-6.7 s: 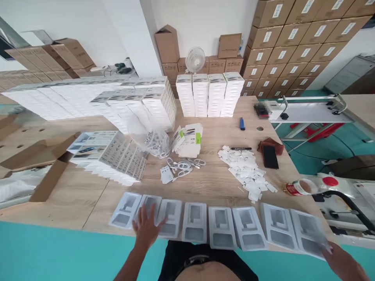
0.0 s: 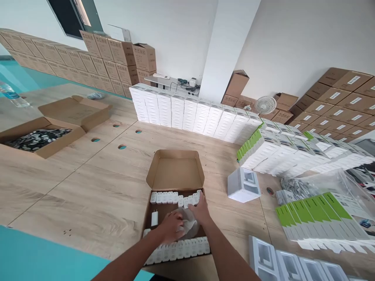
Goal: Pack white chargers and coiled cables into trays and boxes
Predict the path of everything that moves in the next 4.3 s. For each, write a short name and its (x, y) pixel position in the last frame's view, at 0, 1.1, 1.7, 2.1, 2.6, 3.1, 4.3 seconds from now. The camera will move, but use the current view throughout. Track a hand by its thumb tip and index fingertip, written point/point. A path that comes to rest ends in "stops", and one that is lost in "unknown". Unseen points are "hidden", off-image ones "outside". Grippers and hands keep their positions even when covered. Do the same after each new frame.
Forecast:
bunch of white chargers: hidden (189, 200) (206, 213) (250, 261) outside outside outside
white charger: hidden hidden hidden hidden (273, 247) (269, 240) (269, 240)
left hand: (181, 232)/(183, 229) (176, 229)/(181, 216) (200, 197)/(206, 206) (251, 238)/(253, 253) (297, 264)/(299, 273) (296, 262)/outside (351, 265)/outside

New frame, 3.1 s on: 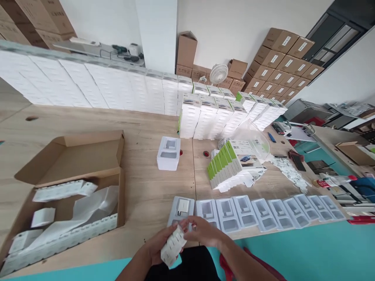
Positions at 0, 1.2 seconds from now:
bunch of white chargers: (173, 246) (241, 234)
left hand: (180, 221)/(185, 235) (234, 204)/(243, 219)
right hand: (186, 233)/(183, 228) (241, 209)/(236, 202)

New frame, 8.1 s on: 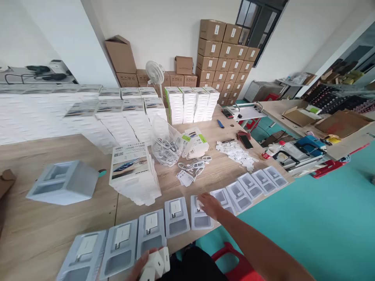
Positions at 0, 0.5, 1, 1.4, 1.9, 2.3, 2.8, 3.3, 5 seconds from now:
bunch of white chargers: hidden (181, 236) (217, 199) (211, 209) (227, 199) (229, 183) (231, 181) (248, 172) hidden
white charger: hidden hidden (232, 196) (229, 194) hidden hidden hidden (236, 180) hidden
right hand: (202, 207)/(195, 203) (200, 216)/(200, 213) (238, 203)/(231, 197) (233, 198)/(224, 194) (233, 204)/(230, 197) (246, 187)/(237, 181) (243, 185)/(237, 183) (256, 174)/(253, 171) unknown

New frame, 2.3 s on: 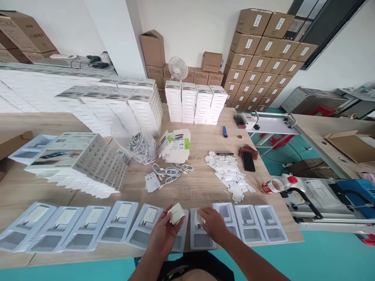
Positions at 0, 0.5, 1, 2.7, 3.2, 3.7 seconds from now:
bunch of white chargers: (176, 213) (181, 211) (208, 208) hidden hidden hidden
left hand: (171, 213)/(170, 206) (179, 212)/(175, 205) (216, 215)/(212, 205) unknown
right hand: (204, 224)/(196, 212) (203, 220)/(197, 214) (222, 214)/(218, 208) unknown

